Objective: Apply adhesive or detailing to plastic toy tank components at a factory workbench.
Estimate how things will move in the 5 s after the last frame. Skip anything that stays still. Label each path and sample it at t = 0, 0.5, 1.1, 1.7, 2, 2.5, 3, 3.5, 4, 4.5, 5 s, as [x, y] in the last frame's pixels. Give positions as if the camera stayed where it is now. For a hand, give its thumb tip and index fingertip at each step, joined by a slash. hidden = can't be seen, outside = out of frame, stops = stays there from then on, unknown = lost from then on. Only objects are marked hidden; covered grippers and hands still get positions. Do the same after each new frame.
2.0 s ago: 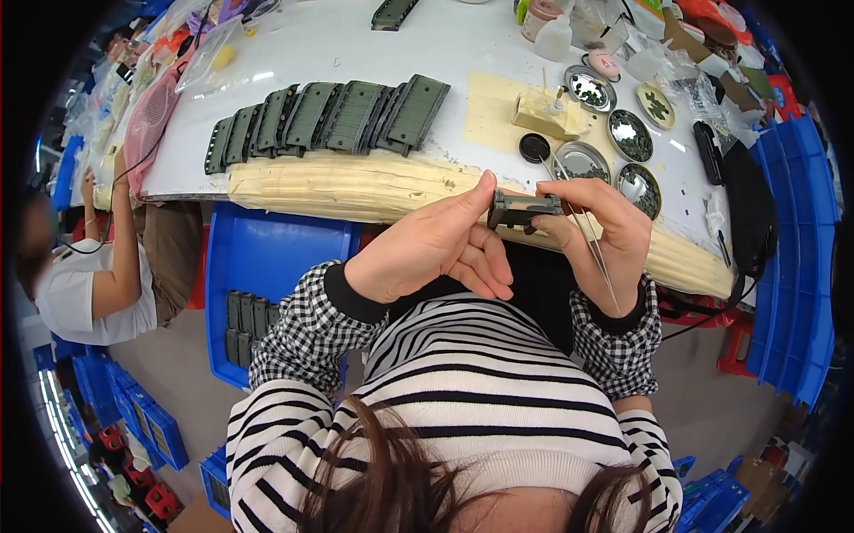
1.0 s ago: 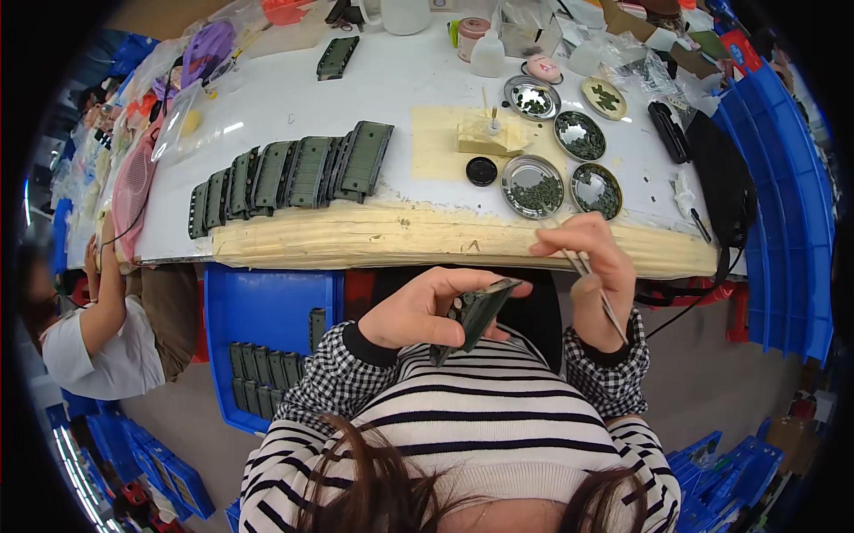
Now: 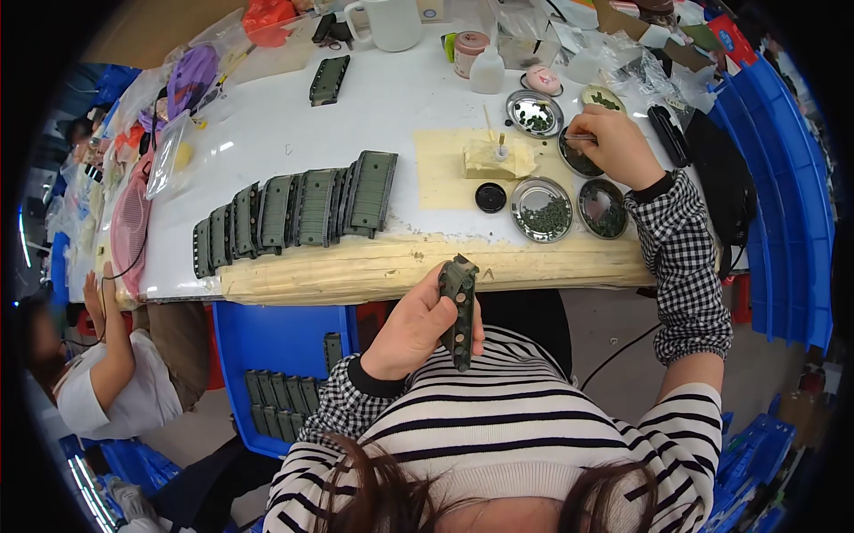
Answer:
green camouflage toy tank hull: [459, 310] [447, 265] [448, 250] [456, 253] [460, 257] [459, 259] [460, 262] [462, 266] [454, 260] [443, 261] [458, 261]
metal tweezers: [582, 137] [618, 140] [526, 267] [519, 290] [532, 291] [543, 274] [538, 289] [537, 300] [615, 212] [626, 218] [505, 319]
left hand: [445, 299]/[476, 276] [447, 256]/[456, 232] [453, 259]/[446, 230] [466, 259]/[453, 243] [465, 269]/[458, 240] [463, 266]/[457, 235] [472, 273]/[461, 244] [463, 281]/[456, 249] [462, 263]/[462, 234] [450, 253]/[447, 224] [462, 258]/[469, 267]
right hand: [578, 139]/[578, 133] [599, 137]/[599, 131] [492, 221]/[482, 200] [511, 239]/[488, 208] [511, 242]/[488, 212] [494, 229]/[483, 209] [493, 241]/[486, 218] [494, 253]/[488, 225] [611, 206]/[612, 197] [618, 206]/[619, 194] [481, 269]/[484, 248]

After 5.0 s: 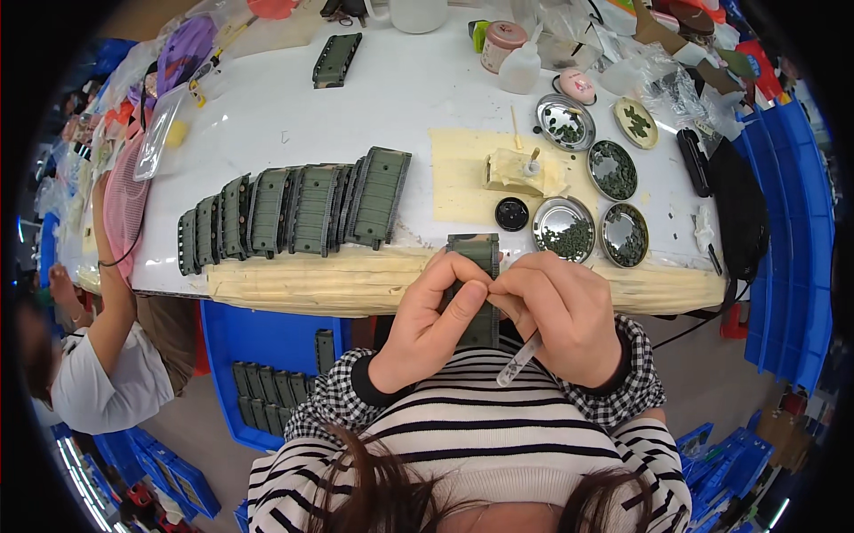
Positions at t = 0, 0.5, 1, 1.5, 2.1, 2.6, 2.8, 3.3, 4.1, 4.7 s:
green camouflage toy tank hull: [474, 286] [481, 296] [466, 283] [462, 288] [469, 290] [452, 279] [449, 285] [454, 297] [461, 310] [343, 367]
metal tweezers: [520, 357] [530, 355] [524, 345] [518, 332] [515, 344] [595, 211] [566, 184] [635, 264] [611, 252] [621, 261]
thin glue applicator stick: [535, 156] [535, 156] [535, 156] [535, 156] [535, 156] [535, 156] [534, 152] [566, 194] [555, 208] [568, 214]
left hand: [479, 286]/[484, 293] [479, 280]/[485, 295] [469, 279]/[481, 279] [469, 299]/[458, 224] [472, 304]/[466, 230] [455, 269]/[455, 218] [433, 253]/[459, 222] [432, 255]/[475, 229] [442, 269]/[487, 247] [316, 343]/[360, 292]
right hand: [499, 299]/[506, 280] [501, 298]/[504, 277] [499, 282]/[500, 266] [489, 264]/[487, 246] [494, 275]/[485, 255] [566, 180]/[566, 160] [549, 166]/[547, 148] [576, 192]/[571, 180] [571, 205]/[551, 194] [586, 209]/[567, 197]

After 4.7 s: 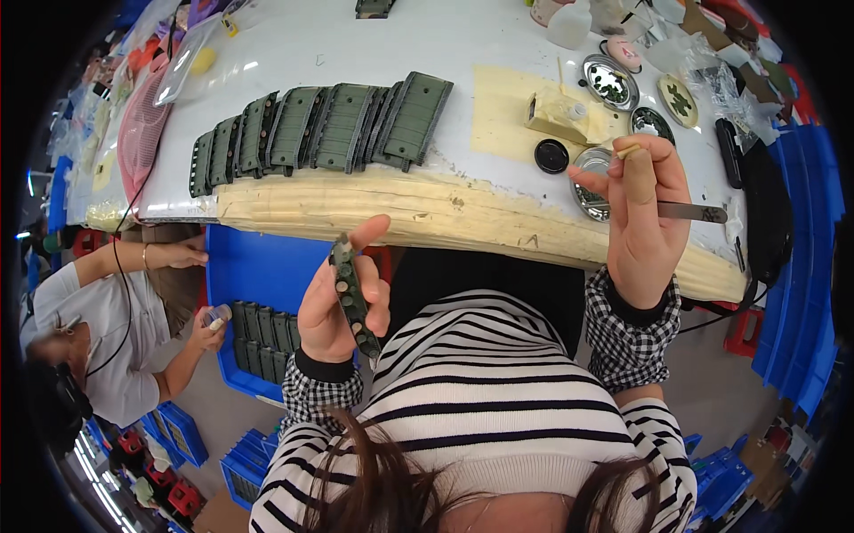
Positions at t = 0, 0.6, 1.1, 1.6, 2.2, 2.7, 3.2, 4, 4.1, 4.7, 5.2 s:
green camouflage toy tank hull: [352, 296] [497, 201] [526, 204] [522, 201] [503, 181] [521, 182] [516, 190] [524, 200] [526, 204] [529, 207] [523, 200]
metal tweezers: [667, 211] [668, 173] [661, 211] [673, 192] [634, 179] [633, 227] [628, 233] [640, 267] [630, 251] [617, 243] [673, 241]
thin glue applicator stick: [618, 152] [623, 102] [597, 150] [620, 132] [578, 101] stops
left hand: [326, 264]/[382, 217] [507, 213]/[520, 146] [505, 218]/[554, 149] [502, 212]/[552, 145] [516, 180]/[521, 138] [528, 197]/[526, 123] [469, 144]/[536, 134] [483, 155]/[545, 149] [488, 160]/[551, 155] [497, 162]/[557, 154] [490, 157]/[541, 140]
right hand: [636, 151]/[617, 138] [637, 114]/[641, 106] [615, 149]/[601, 138] [637, 127]/[622, 115] [596, 129]/[605, 109] [564, 195]/[568, 151] [558, 203]/[562, 167] [656, 307]/[619, 230] [590, 266]/[596, 209] [556, 239]/[565, 193] [648, 263]/[641, 196]

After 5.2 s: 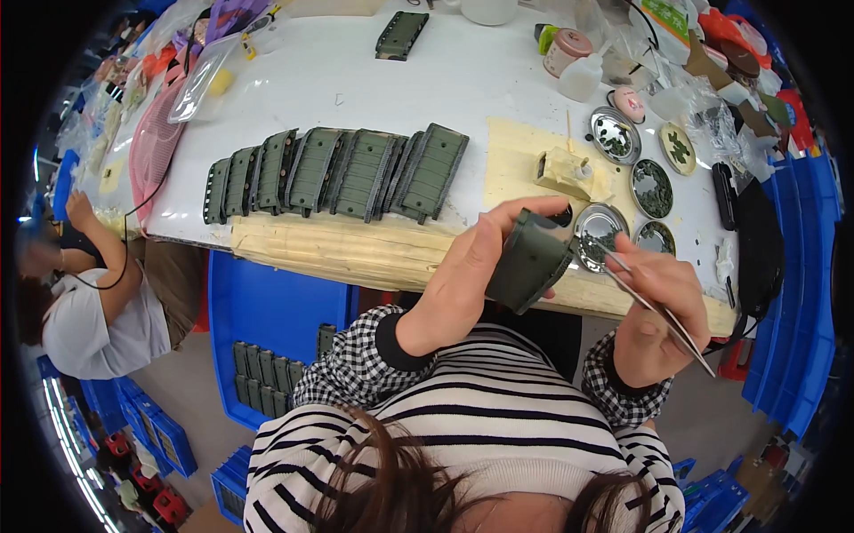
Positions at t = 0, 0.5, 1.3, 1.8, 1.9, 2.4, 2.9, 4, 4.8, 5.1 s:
green camouflage toy tank hull: [528, 261] [221, 179] [217, 189] stops
metal tweezers: [657, 308] [657, 287] [672, 310] [681, 316] [676, 312] [645, 388] [637, 375] [665, 334] [643, 355] [645, 352]
green camouflage toy tank hull: [400, 35] [400, 35] [404, 32] [444, 51] stops
bunch of green toy tank hulls: hidden hidden hidden [314, 274] [314, 274] [316, 253] [312, 265] [379, 53] [363, 48] [363, 48]
bunch of green toy tank hulls: hidden hidden hidden [267, 265] [267, 265] [267, 265] [267, 265] hidden [281, 240] [263, 284]
left hand: [503, 227]/[547, 203] [235, 173]/[207, 167] [427, 40]/[396, 12] [150, 250]/[146, 251] [226, 286]/[218, 290] [347, 259]/[320, 232] [335, 273]/[306, 252] [376, 45]/[361, 14] [300, 249]/[278, 228] [274, 282]/[257, 282]
right hand: [633, 328]/[633, 267] [637, 278]/[638, 251] [651, 297]/[660, 285] [676, 289]/[654, 254] [677, 291]/[654, 254] [646, 383]/[630, 344] [626, 363]/[614, 336] [665, 325]/[645, 298] [639, 349]/[620, 315] [641, 353]/[620, 313]

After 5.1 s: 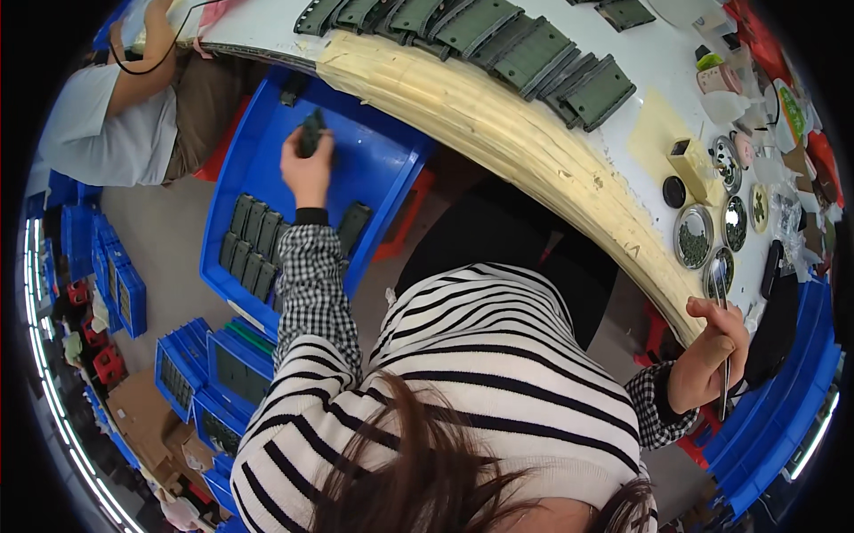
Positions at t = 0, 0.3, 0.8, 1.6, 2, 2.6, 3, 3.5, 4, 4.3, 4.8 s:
metal tweezers: [723, 346] [722, 341] [719, 354] [738, 347] [725, 308] [718, 275] [735, 301] [726, 277] stops
bunch of green toy tank hulls: [311, 133] outside outside outside stops
green camouflage toy tank hull: [292, 88] [292, 88] hidden hidden [289, 115] [766, 207] [677, 255] [664, 249] [666, 224] stops
left hand: [327, 134]/[304, 130] outside [629, 22]/outside [292, 82]/[287, 72] [281, 104]/[277, 107] [670, 188]/[642, 99] [669, 217]/[665, 251] [661, 200]/[653, 235] [661, 189]/[665, 219] stops
right hand: [726, 344]/[710, 305] [724, 336]/[707, 307] [718, 339]/[704, 317] [740, 332]/[751, 298] [719, 276]/[719, 265] [707, 246]/[710, 242] [724, 278]/[712, 255] [703, 254]/[693, 234] [702, 251]/[696, 225] stops

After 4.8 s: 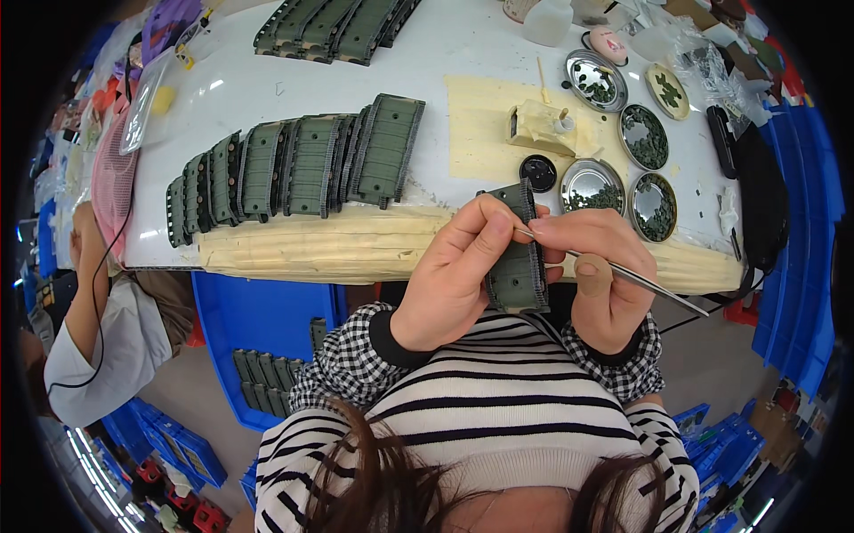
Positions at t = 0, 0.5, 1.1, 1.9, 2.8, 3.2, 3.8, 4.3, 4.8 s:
metal tweezers: [614, 269] [616, 207] [628, 216] [619, 290] [608, 317] [607, 327] [612, 328] stops
green camouflage toy tank hull: [514, 251] [448, 244] [443, 231] [460, 223] [461, 226] [466, 228] [470, 229] stops
left hand: [493, 208]/[518, 237] [467, 258]/[462, 180] [445, 228]/[447, 180] [464, 208]/[465, 178] [465, 213]/[465, 182] [469, 215]/[470, 182] unknown
right hand: [564, 259]/[546, 228] [573, 183]/[563, 177] [588, 191]/[571, 183] [567, 280]/[550, 249] [542, 297]/[538, 262] [541, 320]/[544, 269] [547, 322]/[548, 272] [548, 324]/[543, 281] [549, 323]/[547, 281]

